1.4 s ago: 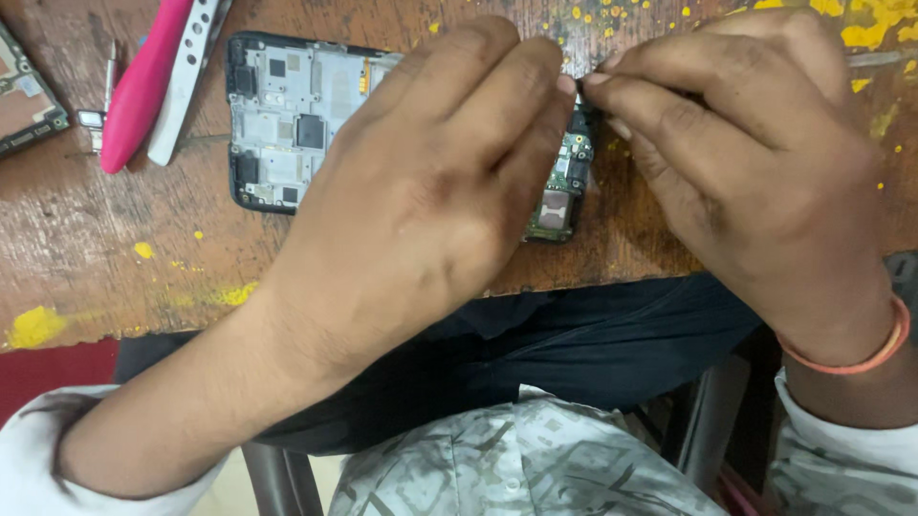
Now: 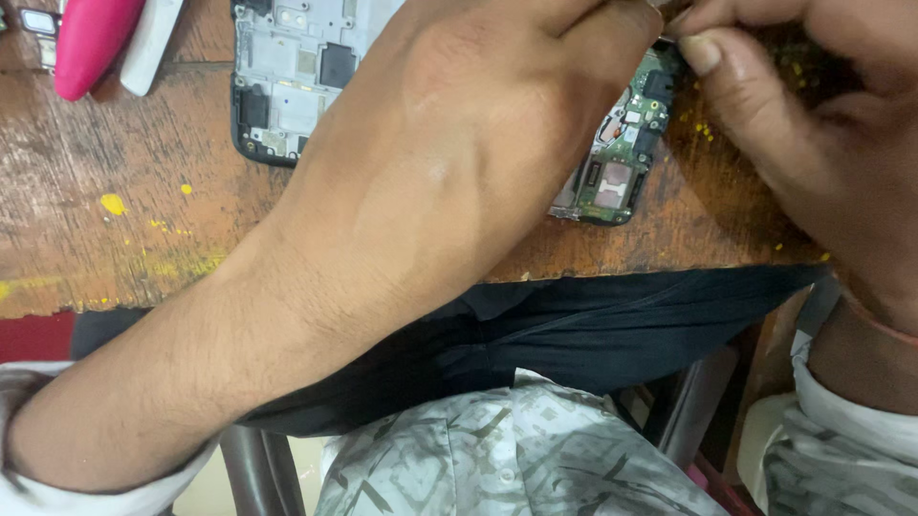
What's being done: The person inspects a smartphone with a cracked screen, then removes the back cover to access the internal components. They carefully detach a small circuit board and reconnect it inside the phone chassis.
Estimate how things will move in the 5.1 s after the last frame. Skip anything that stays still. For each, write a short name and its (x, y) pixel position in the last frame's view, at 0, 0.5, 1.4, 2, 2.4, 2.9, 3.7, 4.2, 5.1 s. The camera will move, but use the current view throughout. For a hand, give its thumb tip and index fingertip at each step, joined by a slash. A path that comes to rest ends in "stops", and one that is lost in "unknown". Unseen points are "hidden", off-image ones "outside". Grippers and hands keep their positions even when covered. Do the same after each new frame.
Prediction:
left hand: (553, 96)/(623, 24) (557, 111)/(616, 42) (560, 104)/(629, 46) (547, 154)/(596, 59) (548, 161)/(606, 46) (554, 156)/(602, 53) (550, 173)/(593, 65) (549, 165)/(586, 80) (542, 193)/(585, 62)
right hand: (690, 82)/(671, 55) (692, 85)/(672, 54) (705, 80)/(678, 48) (714, 93)/(688, 62) (721, 103)/(693, 67) (720, 104)/(692, 69) (722, 135)/(677, 71) (712, 123)/(666, 74) (697, 105)/(675, 58)

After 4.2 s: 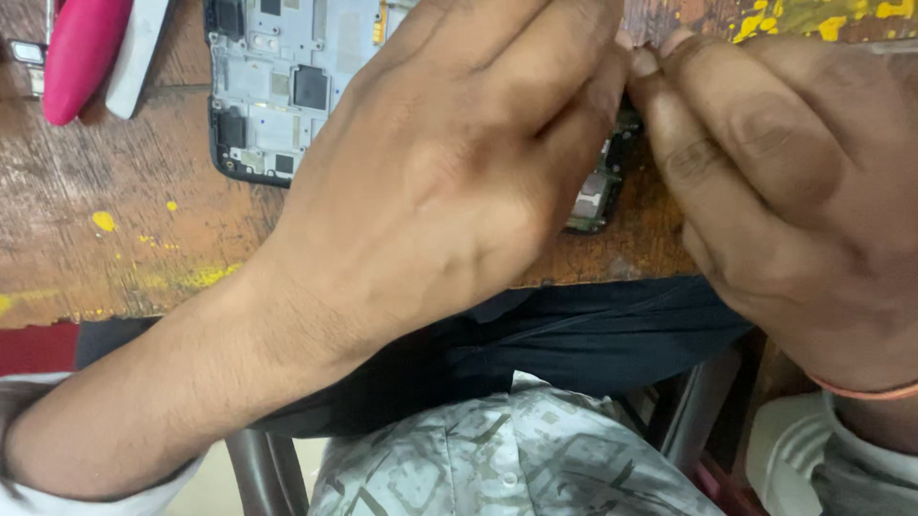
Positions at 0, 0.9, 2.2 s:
left hand: (531, 167)/(567, 80) (524, 194)/(565, 61) (523, 197)/(553, 79)
right hand: (698, 122)/(651, 72) (683, 104)/(660, 56) (699, 118)/(659, 62)

